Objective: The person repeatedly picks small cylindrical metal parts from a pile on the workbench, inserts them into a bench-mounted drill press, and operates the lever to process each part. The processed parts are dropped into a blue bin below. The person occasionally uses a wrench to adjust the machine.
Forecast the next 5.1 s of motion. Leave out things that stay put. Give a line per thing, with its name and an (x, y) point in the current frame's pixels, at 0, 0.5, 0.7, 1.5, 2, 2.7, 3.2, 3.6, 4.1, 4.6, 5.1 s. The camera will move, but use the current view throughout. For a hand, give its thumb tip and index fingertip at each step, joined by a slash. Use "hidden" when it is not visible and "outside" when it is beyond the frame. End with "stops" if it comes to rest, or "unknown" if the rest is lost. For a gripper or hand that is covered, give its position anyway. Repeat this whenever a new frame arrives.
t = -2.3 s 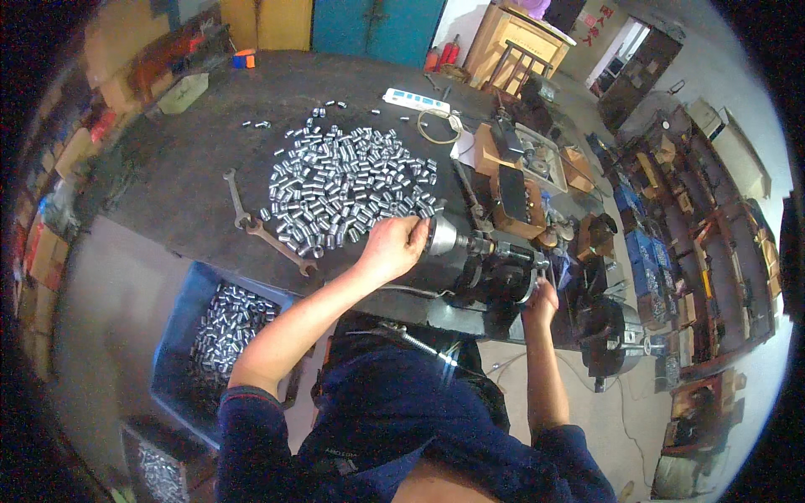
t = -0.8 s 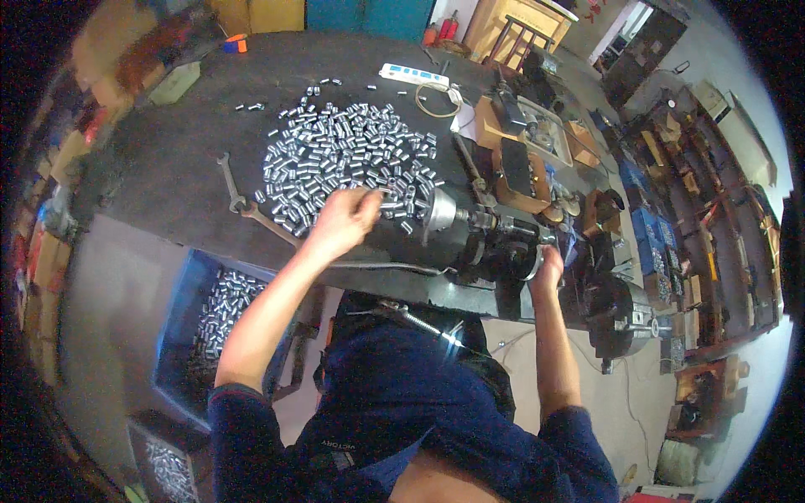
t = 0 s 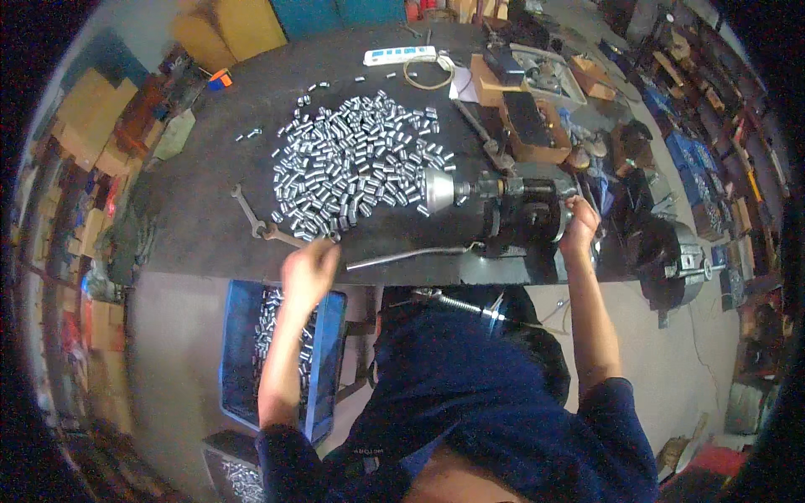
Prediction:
small metal sleeve: hidden hidden hidden (426, 190) (430, 190) hidden hidden (426, 192) (332, 244) hidden hidden
machine crank handle: (575, 209) (578, 215) (581, 214) (591, 230) (579, 176) (587, 170) (584, 211) (593, 185) (575, 182) (597, 228) (594, 230)
silver conical chuck: (438, 190) (438, 190) (438, 190) (443, 189) (456, 186) (442, 192) (455, 185) (443, 190) (452, 185) (448, 195) (452, 203)
left hand: (335, 251)/(331, 246) (437, 223)/(427, 213) (436, 224)/(425, 217) (426, 196)/(427, 182) (426, 178)/(419, 201) (423, 176)/(416, 196) (422, 177)/(416, 197) (414, 177)/(406, 200) (324, 232)/(325, 258) (313, 276)/(312, 273) (422, 207)/(419, 202)
right hand: (578, 198)/(570, 198) (582, 205)/(574, 210) (581, 206)/(573, 212) (607, 217)/(600, 223) (580, 166)/(573, 168) (606, 149)/(598, 155) (584, 205)/(579, 208) (615, 160)/(605, 164) (577, 168)/(570, 171) (627, 205)/(618, 215) (589, 220)/(578, 214)

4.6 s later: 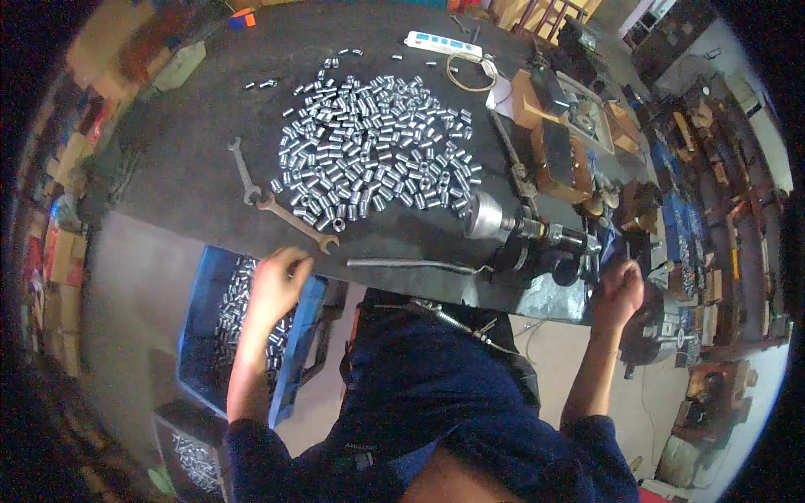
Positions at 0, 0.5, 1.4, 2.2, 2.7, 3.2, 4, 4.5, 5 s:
small metal sleeve: hidden hidden (465, 219) (468, 212) hidden hidden (460, 217) (266, 282) hidden
machine crank handle: (601, 279) (593, 277) (594, 271) (601, 271) (593, 262) (590, 275) (595, 266) (595, 286) (593, 264)
left hand: (308, 262)/(306, 258) (436, 211)/(433, 205) (458, 220)/(457, 214) (459, 217)/(464, 205) (467, 205)/(449, 225) (467, 204)/(448, 224) (449, 205)/(434, 226) (270, 287)/(262, 281) (441, 210)/(441, 203)
right hand: (634, 266)/(624, 273) (591, 266)/(582, 257) (590, 257)/(577, 246) (630, 262)/(619, 273) (592, 249)/(583, 252) (601, 272)/(589, 276) (591, 245)/(582, 251) (627, 282)/(611, 288) (590, 251)/(579, 238)

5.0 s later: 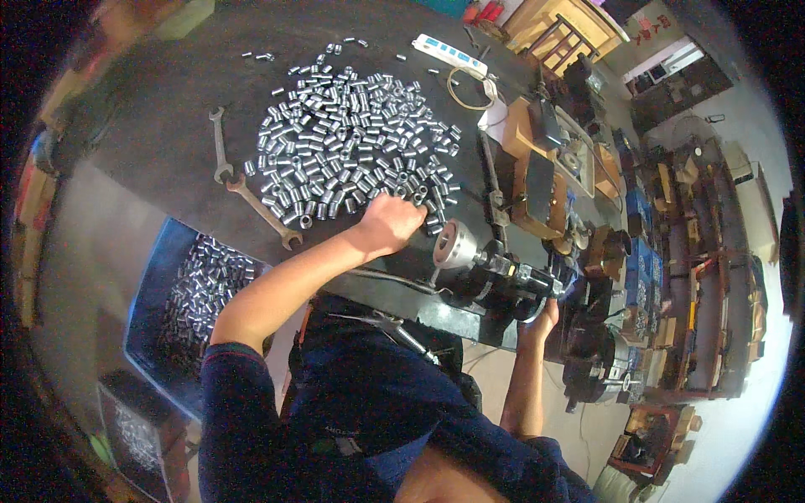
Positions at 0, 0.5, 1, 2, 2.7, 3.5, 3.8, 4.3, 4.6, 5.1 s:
machine crank handle: (552, 303) (551, 308) (548, 318) (572, 300) (570, 303) (557, 315) (560, 313) (570, 280) (553, 287) (571, 301)
left hand: (413, 224)/(415, 217) (438, 231)/(439, 226) (443, 239)/(442, 238) (437, 236)/(436, 237) (435, 237)/(435, 238) (436, 233)/(430, 240) (438, 233)/(431, 239) (440, 238)/(433, 239) (444, 228)/(423, 244) (434, 227)/(421, 244)
right hand: (552, 291)/(543, 275) (550, 300)/(542, 284) (561, 316)/(550, 320) (603, 289)/(593, 296) (606, 293)/(591, 304) (598, 311)/(580, 320) (596, 307)/(580, 320) (600, 264)/(592, 274) (549, 273)/(541, 273) (601, 288)/(587, 297)

